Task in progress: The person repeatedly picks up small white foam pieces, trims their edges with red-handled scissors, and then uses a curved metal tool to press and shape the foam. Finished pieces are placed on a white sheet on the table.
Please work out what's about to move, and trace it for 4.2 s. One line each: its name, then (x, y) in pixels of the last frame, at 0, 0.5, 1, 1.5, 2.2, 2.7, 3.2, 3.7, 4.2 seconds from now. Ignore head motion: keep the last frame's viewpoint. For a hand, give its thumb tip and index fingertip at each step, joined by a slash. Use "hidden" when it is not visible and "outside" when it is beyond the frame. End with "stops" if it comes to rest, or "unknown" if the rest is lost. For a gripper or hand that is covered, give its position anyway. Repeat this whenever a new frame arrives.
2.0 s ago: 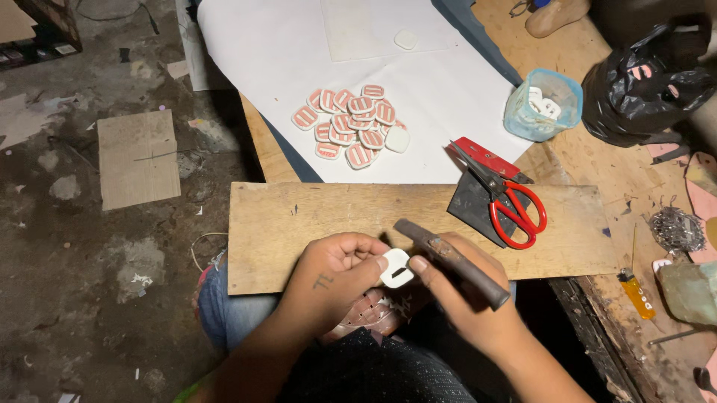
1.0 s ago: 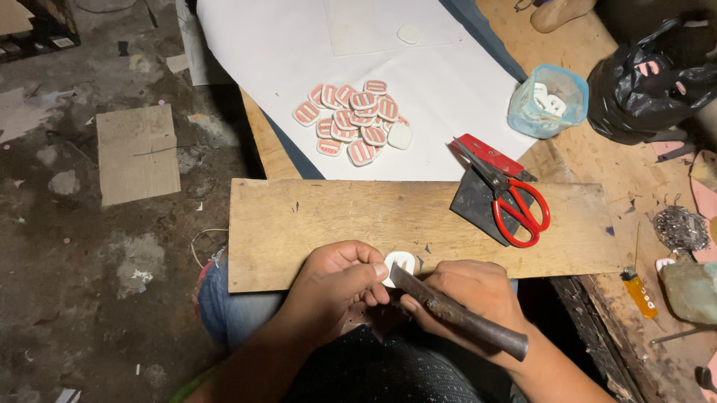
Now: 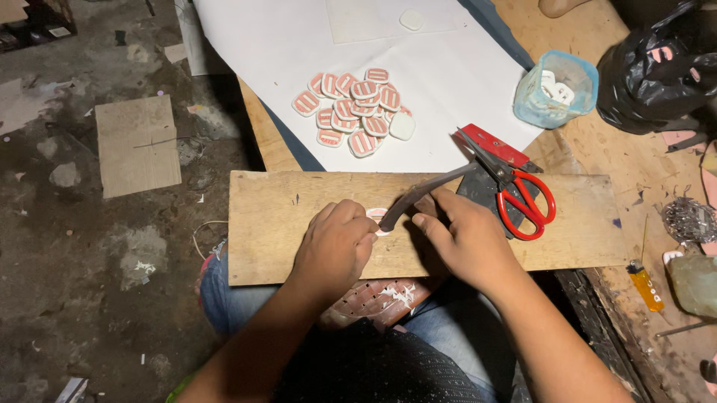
curved-head hammer with wooden handle: (425, 199) (411, 193) (411, 193) (413, 195) (437, 224) (421, 220) (463, 212) (437, 277) (438, 270)
white and pink foam buckle piece: (379, 221) (376, 221) (376, 221) (377, 222) (383, 223) (382, 222) (387, 219) (380, 218) (389, 247)
left hand: (371, 237)/(373, 232) (369, 236)/(369, 233) (373, 238)/(369, 222) (357, 232)/(367, 223) (377, 243)/(374, 229) (382, 242)/(374, 229) (386, 238)/(380, 218) (366, 226)/(371, 215) (373, 248)/(385, 240)
right hand: (419, 220)/(426, 197) (411, 212)/(409, 188) (407, 212)/(407, 188) (405, 221)/(413, 193) (423, 244)/(425, 215) (406, 237)/(408, 207) (460, 235)/(453, 217) (422, 278)/(423, 236) (413, 284)/(408, 246)

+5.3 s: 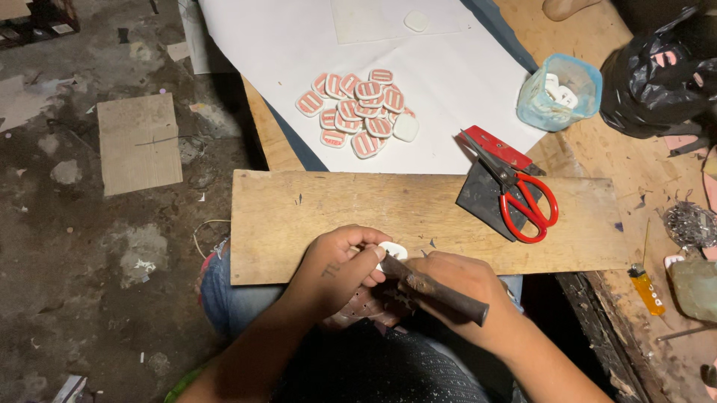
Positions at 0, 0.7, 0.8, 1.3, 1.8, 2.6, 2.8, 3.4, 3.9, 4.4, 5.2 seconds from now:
curved-head hammer with wooden handle: (429, 289) (431, 290) (424, 297) (437, 286) (419, 303) (416, 242) (410, 255) (428, 251) (403, 228) (396, 227) (441, 231)
white and pink foam buckle piece: (391, 254) (388, 249) (389, 249) (384, 249) (384, 261) (370, 228) (371, 228) (371, 228) (363, 227) (365, 221) (365, 214)
left hand: (377, 253)/(387, 245) (373, 256)/(386, 249) (375, 255)/(389, 244) (376, 255)/(383, 244) (380, 262)/(394, 256) (363, 248)/(364, 238) (363, 247)/(361, 236) (359, 246)/(360, 240) (364, 248)/(362, 240) (364, 250)/(363, 244) (357, 225)/(353, 226)
right hand: (413, 298)/(405, 274) (412, 292)/(411, 264) (410, 297)/(406, 262) (410, 291)/(410, 267) (410, 300)/(403, 271) (399, 255)/(398, 229) (395, 264)/(390, 241) (399, 261)/(398, 242) (382, 235)/(384, 225) (375, 237)/(378, 228) (418, 232)/(420, 205)

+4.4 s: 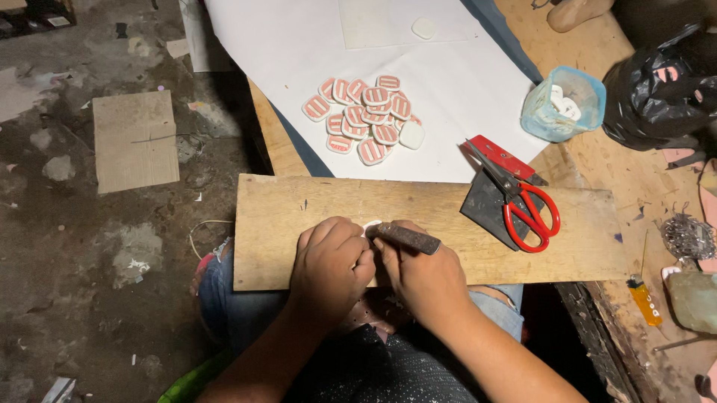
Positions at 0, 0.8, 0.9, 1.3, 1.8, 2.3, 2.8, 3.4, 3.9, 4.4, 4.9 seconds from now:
curved-head hammer with wooden handle: (406, 237) (450, 242) (454, 244) (457, 251) stops
red-handled scissors: (514, 196) (514, 196) (514, 196) (514, 196) (514, 196) (514, 196) (514, 196) (505, 193) (495, 253) (427, 288) (418, 288)
white and pink foam buckle piece: (371, 228) (371, 222) (372, 221) (390, 229) (592, 106) (570, 109) stops
white and pink foam buckle piece: hidden hidden hidden hidden hidden hidden (392, 132) (379, 206) (379, 198) (376, 204) (380, 205)
left hand: (368, 256)/(366, 250) (361, 231)/(356, 231) (353, 227)/(357, 228) (369, 223)/(375, 232) (386, 216)/(370, 218) (384, 218)/(369, 219) (385, 213)/(373, 197) (374, 212)/(376, 189) (370, 203)/(371, 186) (367, 206)/(365, 194) (368, 209)/(366, 197)
right hand: (379, 243)/(381, 234) (421, 239)/(424, 212) (420, 241)/(424, 214) (421, 241)/(422, 217) (591, 112)/(593, 101) (433, 168)/(434, 155) (395, 145)/(397, 134) (510, 219)/(528, 194) (490, 259)/(488, 229) (426, 306)/(408, 293) (418, 305)/(403, 300)

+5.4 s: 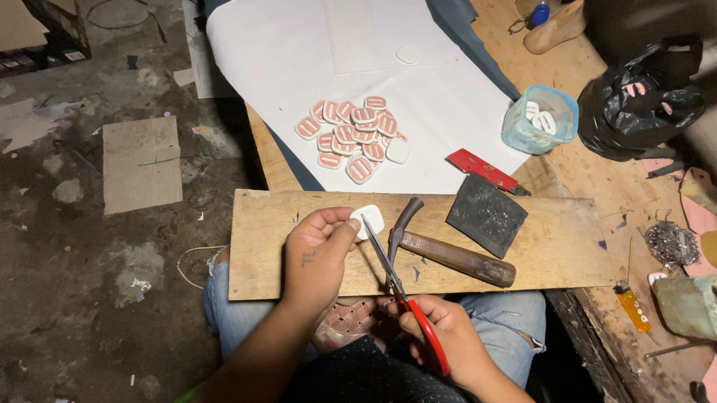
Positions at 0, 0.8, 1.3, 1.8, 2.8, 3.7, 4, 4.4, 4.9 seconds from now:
white and pink foam buckle piece: (367, 222) (366, 221) (364, 221) (363, 221) (363, 236) (363, 228) (361, 233) (363, 237) (354, 225)
left hand: (355, 223)/(355, 215) (354, 218)/(354, 212) (354, 221)/(352, 214) (351, 221)/(350, 213) (349, 228)/(358, 219) (356, 238)/(358, 225) (342, 223)/(356, 230) (346, 226)/(360, 238) (348, 235)/(349, 221)
right hand: (403, 317)/(392, 313) (398, 317)/(382, 309) (392, 323)/(379, 310) (391, 322)/(379, 311) (414, 324)/(398, 322) (416, 320)/(391, 322) (419, 320)/(397, 328) (410, 327)/(403, 326) (408, 331)/(398, 327)

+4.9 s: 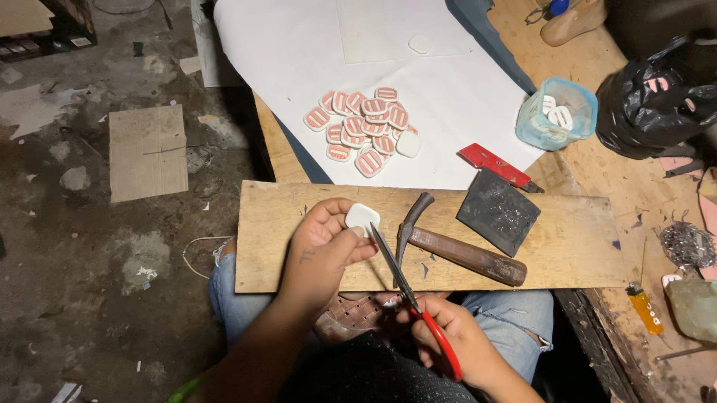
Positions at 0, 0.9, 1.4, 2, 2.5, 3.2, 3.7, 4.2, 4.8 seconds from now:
red-handled scissors: (414, 306) (413, 304) (413, 306) (419, 307) (418, 308) (419, 310) (413, 309) (411, 309) (509, 201)
white and pink foam buckle piece: (362, 219) (374, 224) (372, 224) (371, 234) (369, 235) (373, 227) (368, 234) (364, 233) (367, 240)
left hand: (356, 230)/(356, 215) (356, 226)/(369, 225) (355, 225)/(367, 225) (358, 226)/(366, 231) (356, 229)/(363, 237) (359, 229)/(365, 224) (353, 224)/(364, 232) (350, 223)/(358, 230) (360, 238)/(360, 226)
right hand: (414, 327)/(403, 322) (411, 319)/(397, 314) (414, 323)/(402, 323) (418, 325)/(406, 325) (416, 327)/(407, 324) (419, 321)/(402, 324) (411, 328)/(404, 324) (412, 332)/(420, 331) (514, 223)/(533, 204)

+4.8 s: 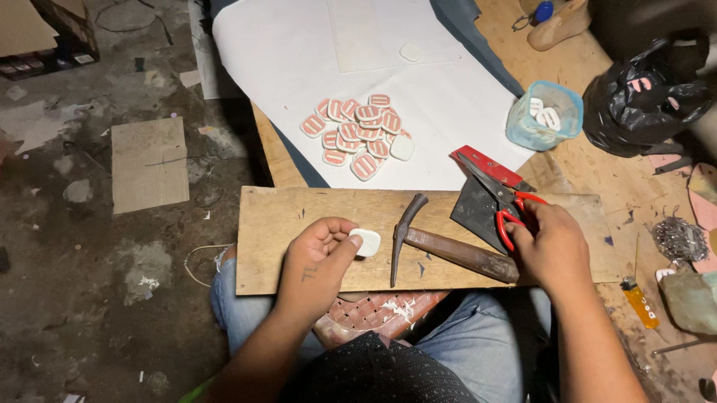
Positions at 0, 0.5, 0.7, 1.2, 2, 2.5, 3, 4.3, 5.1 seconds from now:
curved-head hammer with wooden handle: (444, 249) (439, 239) (461, 270) (430, 314) (458, 302) (458, 275) (440, 312) (440, 325) (421, 216)
white and pink foam buckle piece: (364, 242) (364, 237) (375, 240) (391, 250) (382, 255) (404, 283) (397, 261) (396, 268) (377, 236)
left hand: (358, 240)/(357, 229) (353, 237)/(358, 230) (360, 244)/(365, 231) (384, 264)/(388, 252) (368, 263)/(378, 243) (394, 280)/(395, 265) (382, 266)/(387, 258) (379, 267)/(382, 274) (369, 253)/(372, 245)
right hand: (508, 223)/(526, 203) (449, 263)/(466, 238) (446, 289)/(452, 253) (415, 309)/(410, 268) (419, 292)/(438, 283) (422, 288)/(433, 282) (409, 311)/(427, 300) (407, 317)/(433, 306) (419, 237)/(428, 216)

